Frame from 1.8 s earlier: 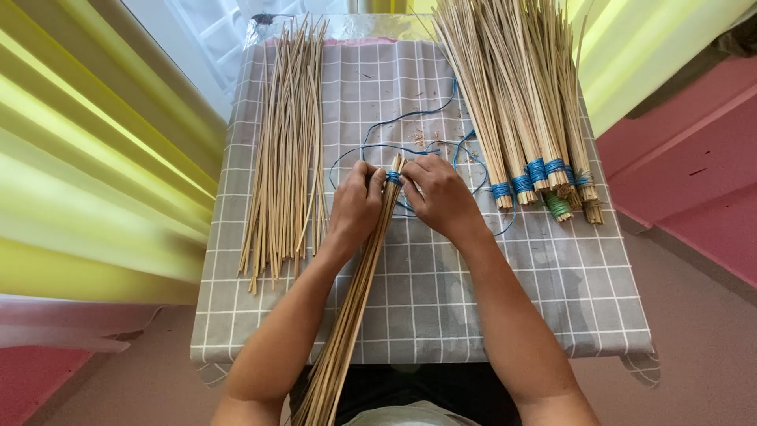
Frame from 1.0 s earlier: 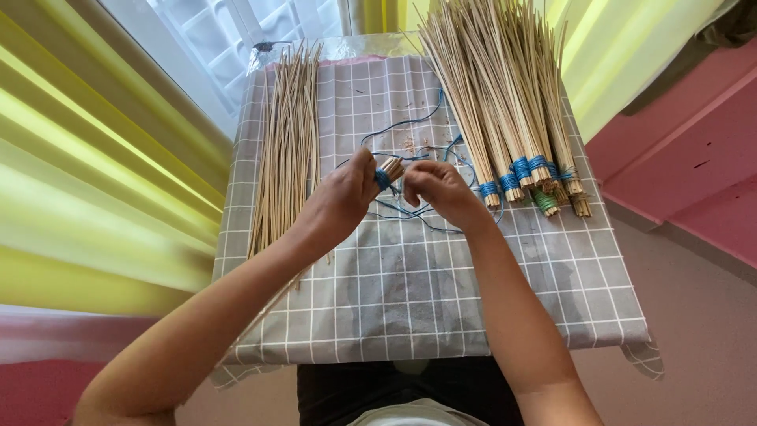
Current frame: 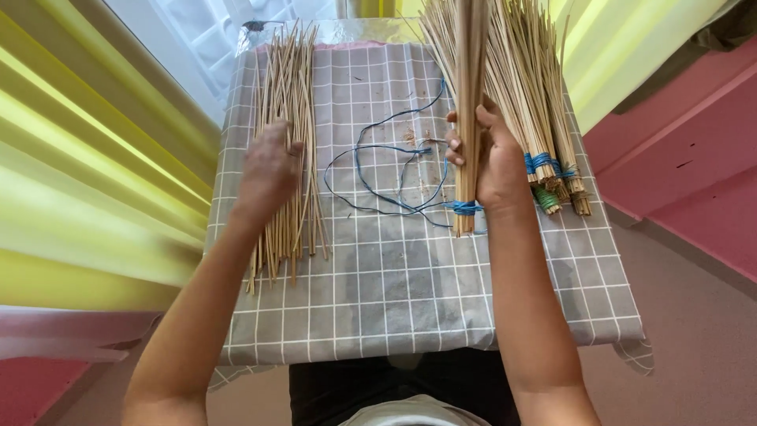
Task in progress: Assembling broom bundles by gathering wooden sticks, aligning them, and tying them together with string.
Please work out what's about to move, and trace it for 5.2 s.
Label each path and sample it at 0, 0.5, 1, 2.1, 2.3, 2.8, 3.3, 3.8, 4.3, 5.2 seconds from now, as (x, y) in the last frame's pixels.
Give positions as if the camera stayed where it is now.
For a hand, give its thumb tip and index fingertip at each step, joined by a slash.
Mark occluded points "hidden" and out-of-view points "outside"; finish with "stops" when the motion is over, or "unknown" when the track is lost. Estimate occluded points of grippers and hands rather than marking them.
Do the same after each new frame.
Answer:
stick bundle tied with blue string: (468, 95) (521, 91) (524, 84) stops
untied bunch of thin wooden sticks: hidden hidden hidden hidden hidden hidden (284, 135) (357, 113) (368, 116) (386, 126)
left hand: (304, 141)/(292, 124) (261, 133)/(241, 128) (255, 131)/(250, 125) (250, 132)/(249, 122) (254, 133)/(249, 122) (318, 166)/(299, 163) (307, 155)/(297, 164) (359, 132)/(360, 130) (377, 142)/(379, 132) (363, 149)/(365, 140)
right hand: (480, 107)/(469, 92) (499, 110)/(520, 88) (478, 97)/(500, 82) (582, 135)/(587, 140) (585, 134)/(584, 146) (529, 102)/(522, 100) (382, 170)/(370, 170) (373, 176)/(355, 180) (389, 163)/(382, 161) (401, 163)/(394, 174)

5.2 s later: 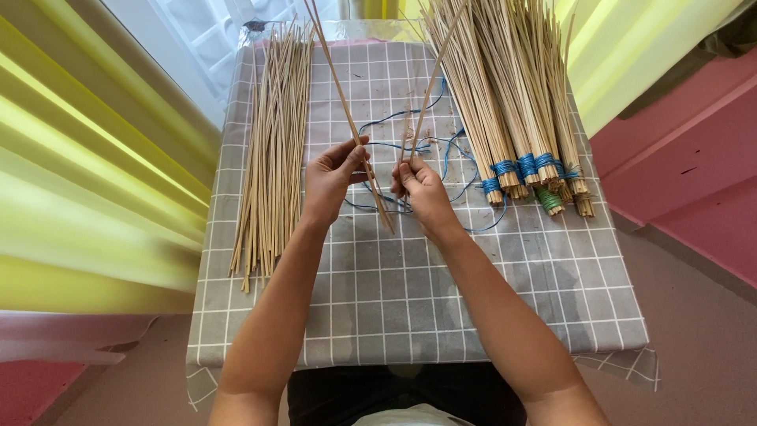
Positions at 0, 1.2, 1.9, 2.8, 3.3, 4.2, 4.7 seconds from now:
untied bunch of thin wooden sticks: (384, 124) (378, 114) (372, 110) (395, 109) (394, 109) (399, 111) (418, 110)
left hand: (361, 147)/(364, 138) (377, 157)/(381, 149) (371, 152)/(372, 142) (310, 178)/(289, 172) (301, 169)/(292, 175) (376, 158)/(366, 150) (367, 152)/(362, 148)
right hand: (400, 162)/(392, 173) (373, 174)/(383, 174) (373, 173)/(381, 179) (401, 161)/(392, 172) (401, 161)/(389, 171) (386, 166)/(385, 172) (399, 162)/(396, 166)

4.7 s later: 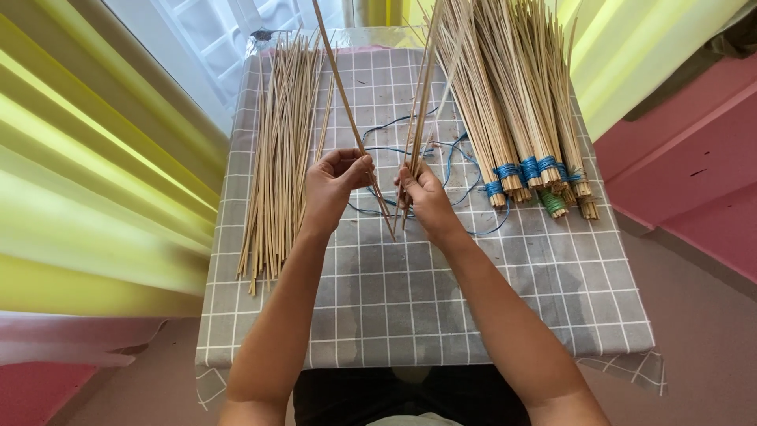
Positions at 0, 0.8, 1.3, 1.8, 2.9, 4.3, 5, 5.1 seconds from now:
untied bunch of thin wooden sticks: (420, 116) (391, 120) (401, 120) (413, 118) (381, 123) (389, 124) (395, 123) (397, 122)
left hand: (370, 158)/(365, 154) (378, 161)/(373, 155) (319, 176)/(308, 178) (313, 167)/(308, 171) (346, 161)/(341, 162) (313, 163)/(307, 164) (291, 169)/(287, 165) (295, 165)/(292, 160)
right hand: (402, 167)/(399, 171) (377, 176)/(380, 183) (398, 171)/(391, 182) (405, 166)/(396, 174) (389, 177)/(384, 197) (400, 170)/(386, 183) stops

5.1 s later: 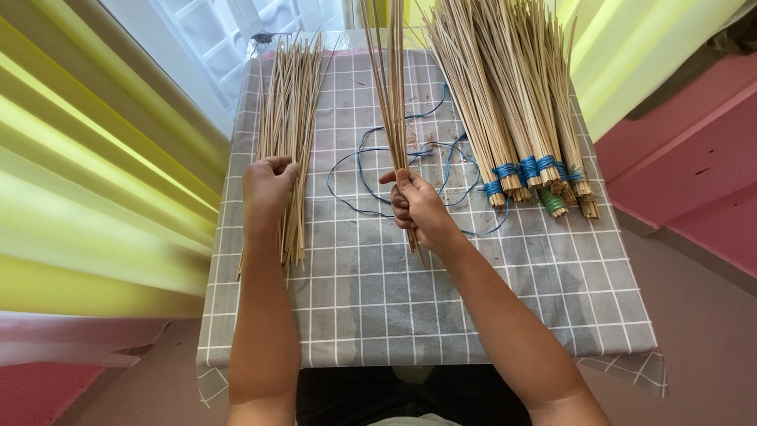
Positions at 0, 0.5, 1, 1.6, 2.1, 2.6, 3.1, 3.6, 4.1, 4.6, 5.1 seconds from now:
untied bunch of thin wooden sticks: (396, 123) (386, 125) (379, 127) (390, 126) (405, 126) (385, 129) (373, 129) (388, 128) (393, 128) stops
left hand: (295, 166)/(293, 161) (362, 159)/(360, 148) (337, 158)/(335, 160) (305, 177)/(298, 183) (314, 144)/(311, 143) (355, 154)/(350, 150) (361, 157)/(356, 152) (314, 182)/(299, 182) (305, 173)/(297, 173) (308, 164)/(302, 161) (302, 166)/(296, 166)
right hand: (402, 168)/(386, 180) (382, 177)/(377, 186) (384, 184)/(379, 193) (389, 176)/(383, 188) (399, 168)/(391, 180) (370, 186)/(375, 193) (374, 185)/(377, 193) (383, 177)/(379, 192) (390, 174)/(385, 187) stops

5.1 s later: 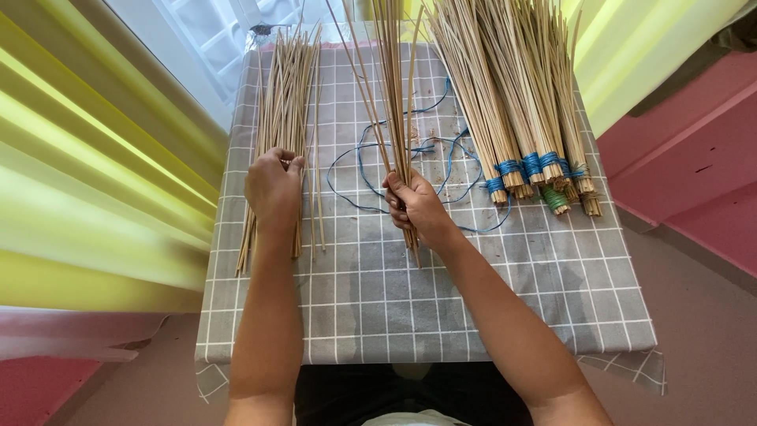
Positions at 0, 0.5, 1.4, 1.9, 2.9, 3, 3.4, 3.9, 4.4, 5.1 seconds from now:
untied bunch of thin wooden sticks: (396, 123) (386, 124) (398, 125) (388, 129) (405, 127) (405, 127) (407, 126) (381, 129) (399, 126) (391, 129)
left hand: (302, 161)/(295, 161) (365, 154)/(355, 151) (321, 180)/(309, 187) (356, 153)/(360, 154) (327, 170)/(315, 176) (324, 171)/(314, 178) (298, 139)/(298, 141) (359, 152)/(360, 155) (316, 174)/(309, 178) (346, 147)/(346, 150)

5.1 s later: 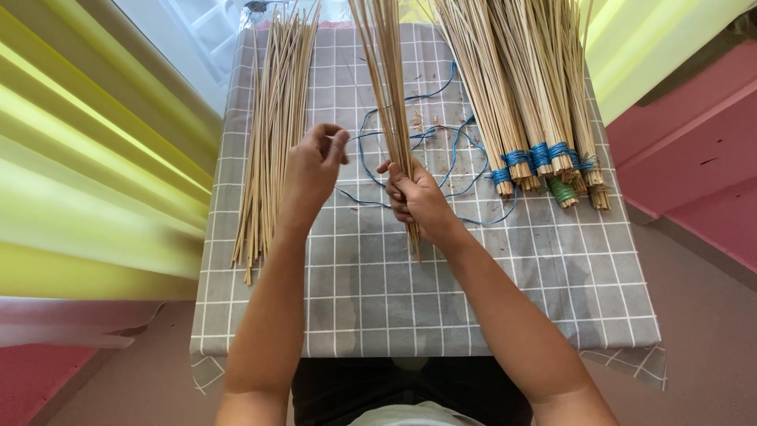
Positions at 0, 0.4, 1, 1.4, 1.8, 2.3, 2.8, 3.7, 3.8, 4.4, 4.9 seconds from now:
untied bunch of thin wooden sticks: (395, 116) (408, 114) (418, 112) (391, 116) (398, 117) (402, 116) (407, 116) (401, 116) (402, 116) (404, 113) (417, 114)
left hand: (347, 135)/(347, 138) (311, 166)/(297, 168) (349, 131)/(350, 132) (373, 141)/(372, 138) (301, 149)/(295, 149) (294, 149)/(287, 150) (368, 147)/(361, 145) (293, 156)/(287, 159) (293, 156)/(288, 159) (362, 144)/(364, 145) (344, 147)/(339, 149)
right hand: (392, 160)/(382, 168) (404, 155)/(390, 164) (409, 150)/(397, 163) (381, 162)/(384, 174) (391, 161)/(390, 173) (396, 158)/(392, 169) (397, 158)/(393, 169) (396, 158)/(388, 165) (397, 157)/(387, 165) (395, 160)/(388, 173) (405, 154)/(400, 160)

